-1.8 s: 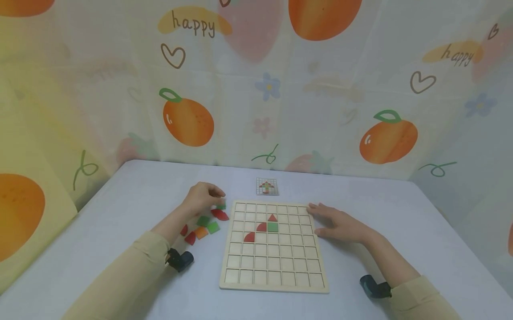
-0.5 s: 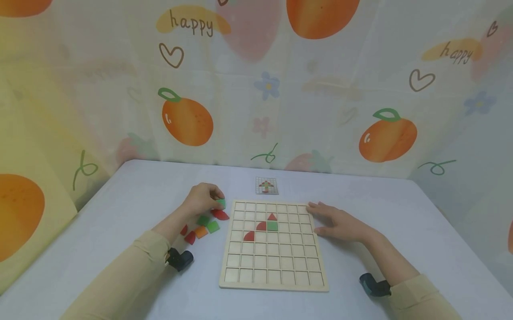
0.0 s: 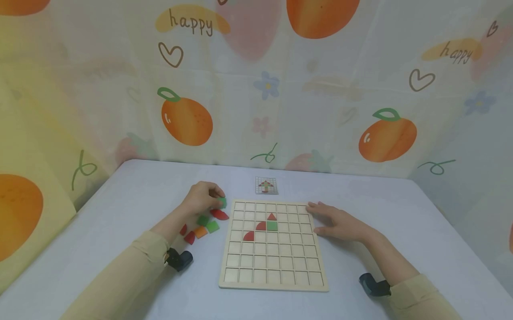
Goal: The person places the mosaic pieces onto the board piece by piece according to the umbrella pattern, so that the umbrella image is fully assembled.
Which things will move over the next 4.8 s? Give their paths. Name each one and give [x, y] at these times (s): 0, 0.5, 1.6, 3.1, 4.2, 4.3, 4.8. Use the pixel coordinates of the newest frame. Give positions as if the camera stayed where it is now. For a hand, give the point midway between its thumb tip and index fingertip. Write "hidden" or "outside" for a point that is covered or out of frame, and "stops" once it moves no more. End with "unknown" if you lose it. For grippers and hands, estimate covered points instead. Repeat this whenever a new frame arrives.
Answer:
green square tile: [222, 203] [230, 203] [255, 216] [261, 236] stops
left hand: [219, 199] [225, 198] [249, 212] [258, 231] [248, 217] [244, 214] [219, 201]

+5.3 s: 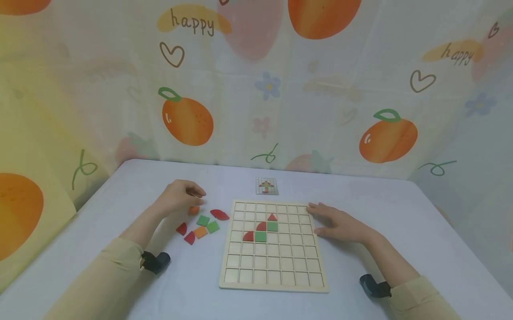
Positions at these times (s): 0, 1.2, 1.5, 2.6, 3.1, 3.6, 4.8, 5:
orange square tile: [194, 210] [195, 211] [195, 211] [195, 210] [199, 208] [215, 207] [268, 229] [271, 233]
left hand: [199, 198] [191, 209] [191, 210] [191, 208] [195, 204] [212, 205] [263, 226] [267, 229]

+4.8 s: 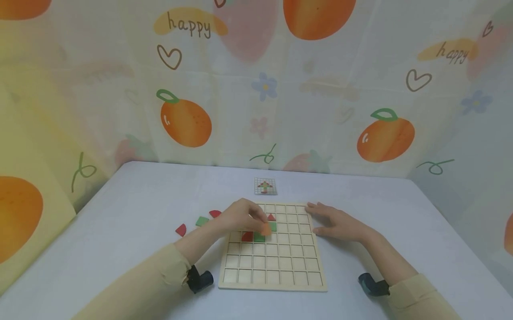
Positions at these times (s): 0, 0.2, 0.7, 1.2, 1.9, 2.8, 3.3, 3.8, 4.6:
left hand: [262, 227] [265, 229] [267, 231] [268, 233] [265, 229] [230, 207] [207, 201] [197, 206] [199, 218]

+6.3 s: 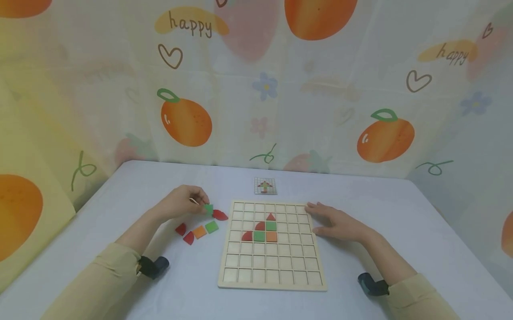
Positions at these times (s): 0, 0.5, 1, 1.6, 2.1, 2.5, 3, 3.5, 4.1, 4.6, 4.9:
green square tile: [208, 210] [234, 215] [262, 224] [283, 233] [284, 235] stops
left hand: [203, 207] [228, 213] [254, 221] [278, 229] [279, 231] [278, 233] [278, 232] [262, 214] [232, 200] [216, 204] [215, 210]

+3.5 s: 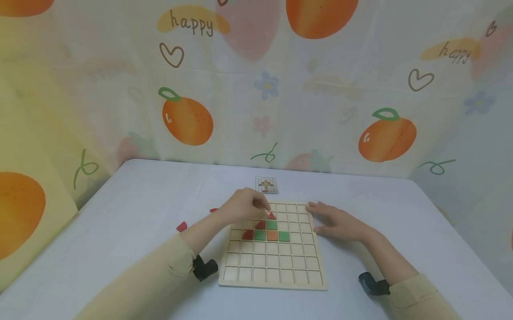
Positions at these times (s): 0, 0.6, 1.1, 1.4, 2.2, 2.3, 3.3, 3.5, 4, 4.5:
red quarter-circle tile: [213, 210] [213, 210] [213, 210] [213, 210] [218, 211] [218, 211] [218, 209] [219, 209] [238, 206] [257, 213]
left hand: [263, 213] [233, 199] [217, 203] [216, 209] [214, 212] [214, 212] [214, 211] [215, 210] [233, 207] [254, 212]

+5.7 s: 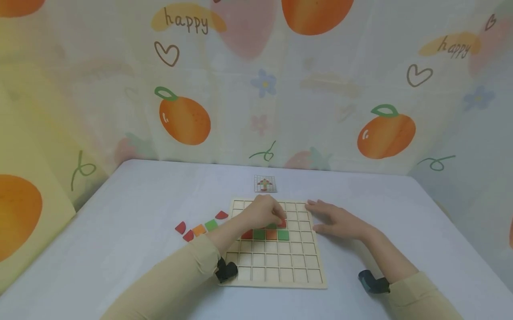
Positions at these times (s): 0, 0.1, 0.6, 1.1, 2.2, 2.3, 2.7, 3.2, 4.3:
left hand: [280, 220] [280, 221] [280, 223] [281, 222] [231, 198] [227, 200] [220, 207] [220, 212] [218, 213]

